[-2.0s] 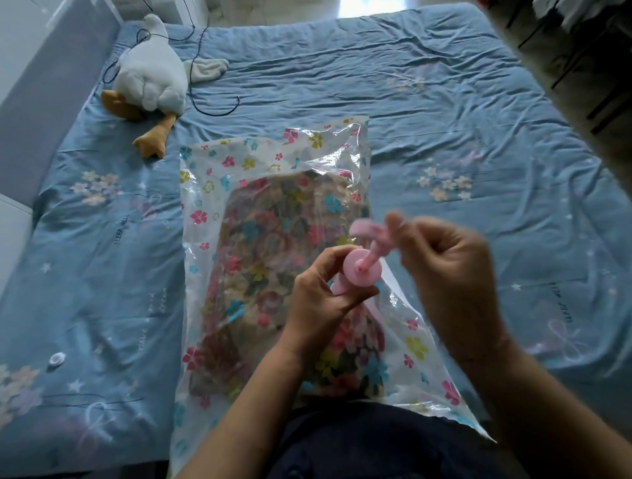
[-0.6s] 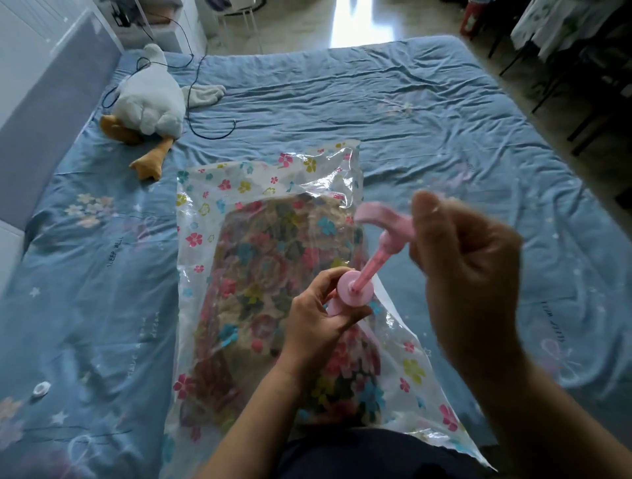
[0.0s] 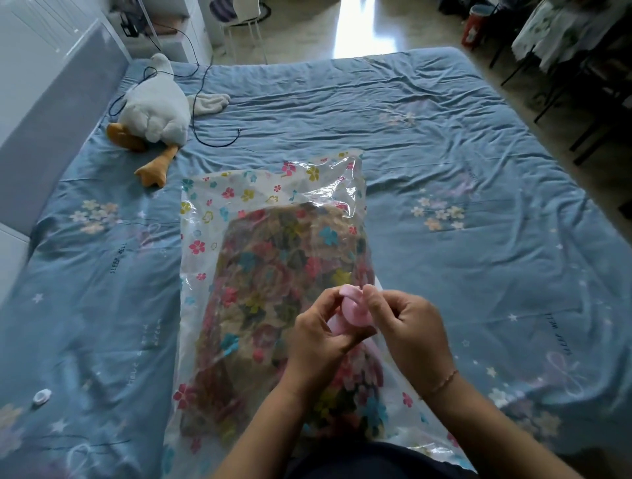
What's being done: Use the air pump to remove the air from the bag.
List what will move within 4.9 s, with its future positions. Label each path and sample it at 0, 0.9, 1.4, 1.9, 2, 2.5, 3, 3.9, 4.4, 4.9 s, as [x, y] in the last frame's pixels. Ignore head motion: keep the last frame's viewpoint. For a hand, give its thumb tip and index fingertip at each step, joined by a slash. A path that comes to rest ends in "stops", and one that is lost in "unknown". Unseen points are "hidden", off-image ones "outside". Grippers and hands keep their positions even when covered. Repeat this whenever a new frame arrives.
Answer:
pink hand air pump: [354, 310] [352, 306] [353, 302] [356, 300] [356, 304] [348, 317] [346, 343] [358, 350] [373, 362] [371, 375]
left hand: [376, 321]/[358, 286] [369, 320]/[353, 282] [369, 321]/[354, 280] [366, 324]/[350, 284] [366, 326]/[350, 287] [361, 335]/[347, 299] [364, 366]/[351, 323] [371, 366]/[358, 321] [385, 384]/[379, 334] [383, 393]/[367, 336]
right hand: [367, 281]/[356, 311] [347, 268]/[367, 306] [359, 261]/[389, 301] [397, 224]/[395, 276] [393, 231]/[386, 272] [354, 286]/[372, 321] [349, 319]/[364, 349] [359, 326]/[384, 368] [380, 335]/[397, 377] [386, 353]/[411, 397]

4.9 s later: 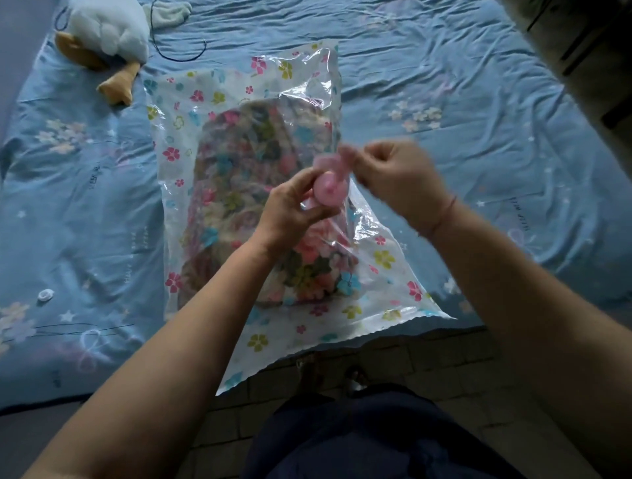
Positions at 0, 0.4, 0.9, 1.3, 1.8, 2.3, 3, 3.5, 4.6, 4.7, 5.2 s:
pink hand air pump: [330, 189] [332, 204] [332, 193] [338, 189] [336, 178] [330, 181] [328, 192] [328, 171] [334, 155] [334, 157] [328, 165]
left hand: [343, 211]/[330, 174] [346, 220]/[334, 187] [346, 214]/[331, 181] [352, 205]/[339, 168] [351, 204]/[333, 168] [338, 214]/[326, 172] [346, 209]/[330, 172] [343, 197]/[327, 158] [347, 186]/[329, 151] stops
right hand: [336, 146]/[360, 187] [335, 179]/[356, 212] [337, 155]/[358, 196] [337, 157]/[359, 194] [347, 117]/[360, 165] [355, 51]/[357, 126] [329, 150]/[348, 194] [364, 68]/[368, 147] [378, 41]/[369, 120] [391, 36]/[372, 116] [328, 111]/[336, 167]

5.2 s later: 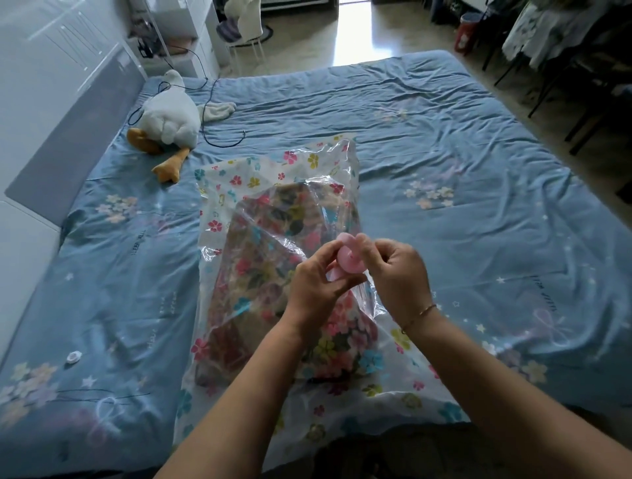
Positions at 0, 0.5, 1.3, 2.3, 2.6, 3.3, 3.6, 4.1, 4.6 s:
pink hand air pump: [349, 259] [350, 254] [350, 257] [351, 253] [351, 255] [352, 252] [356, 248] [350, 247] [341, 229]
left hand: [365, 275]/[347, 242] [363, 272]/[347, 239] [363, 276]/[343, 245] [365, 269]/[346, 240] [368, 268]/[349, 238] [369, 268]/[350, 236] [369, 269]/[348, 236] [363, 264]/[345, 234] [353, 256]/[340, 228]
right hand: [350, 223]/[356, 263] [382, 177]/[380, 232] [385, 163]/[383, 215] [365, 197]/[377, 246] [355, 218]/[366, 256] [360, 215]/[360, 252] [375, 204]/[362, 240] [360, 197]/[358, 236] [365, 145]/[361, 197]

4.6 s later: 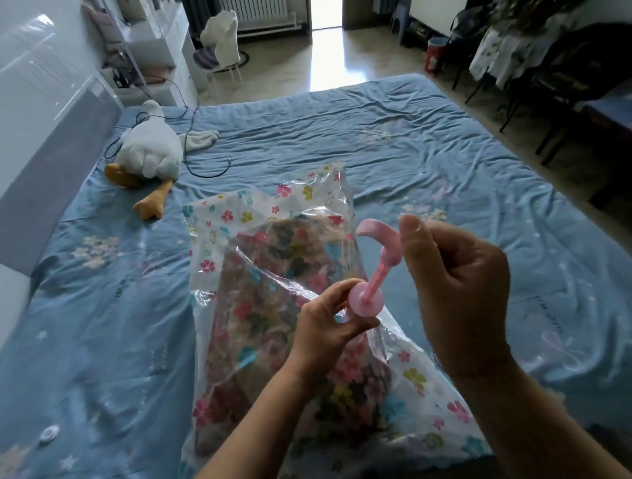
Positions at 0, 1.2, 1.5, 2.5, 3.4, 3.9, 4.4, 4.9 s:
left hand: [376, 316]/[356, 281] [380, 316]/[355, 281] [374, 314]/[354, 280] [376, 305]/[354, 271] stops
right hand: [409, 223]/[396, 269] [410, 231]/[393, 276] [424, 193]/[416, 250] [389, 231]/[384, 270] [428, 198]/[411, 245] [371, 247]/[374, 284] [375, 235]/[380, 276] [423, 183]/[408, 235]

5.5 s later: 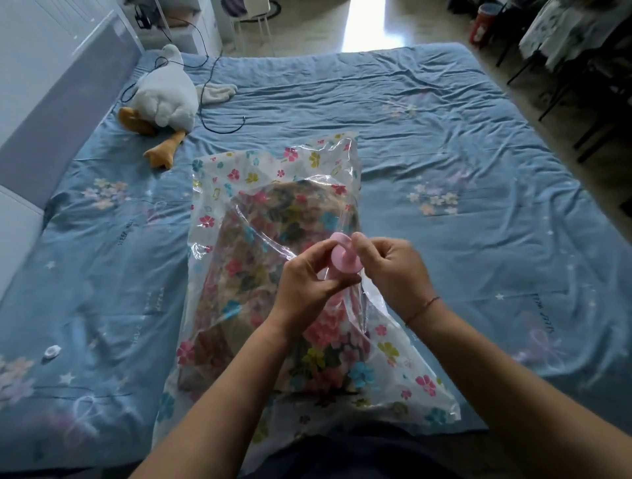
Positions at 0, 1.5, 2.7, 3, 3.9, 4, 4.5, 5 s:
pink hand air pump: [344, 261] [341, 259] [342, 253] [345, 244] [341, 255] [346, 245] [347, 248] [348, 254]
right hand: [350, 228]/[347, 263] [345, 225]/[347, 261] [338, 218]/[358, 258] [362, 189]/[365, 237] [338, 223]/[348, 262] [369, 169]/[378, 221] [403, 146]/[388, 198] [367, 208]/[354, 246]

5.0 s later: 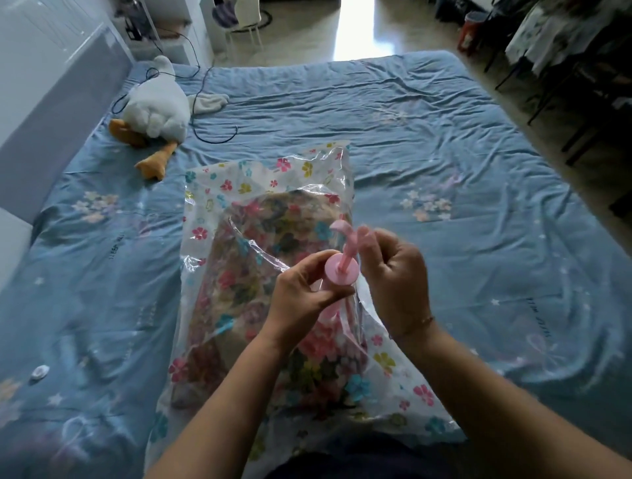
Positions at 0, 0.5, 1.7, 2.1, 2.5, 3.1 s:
right hand: [358, 225]/[347, 262] [337, 236]/[340, 272] [338, 247]/[349, 286] [340, 245]/[354, 283] [335, 237]/[353, 278] [376, 160]/[392, 227]

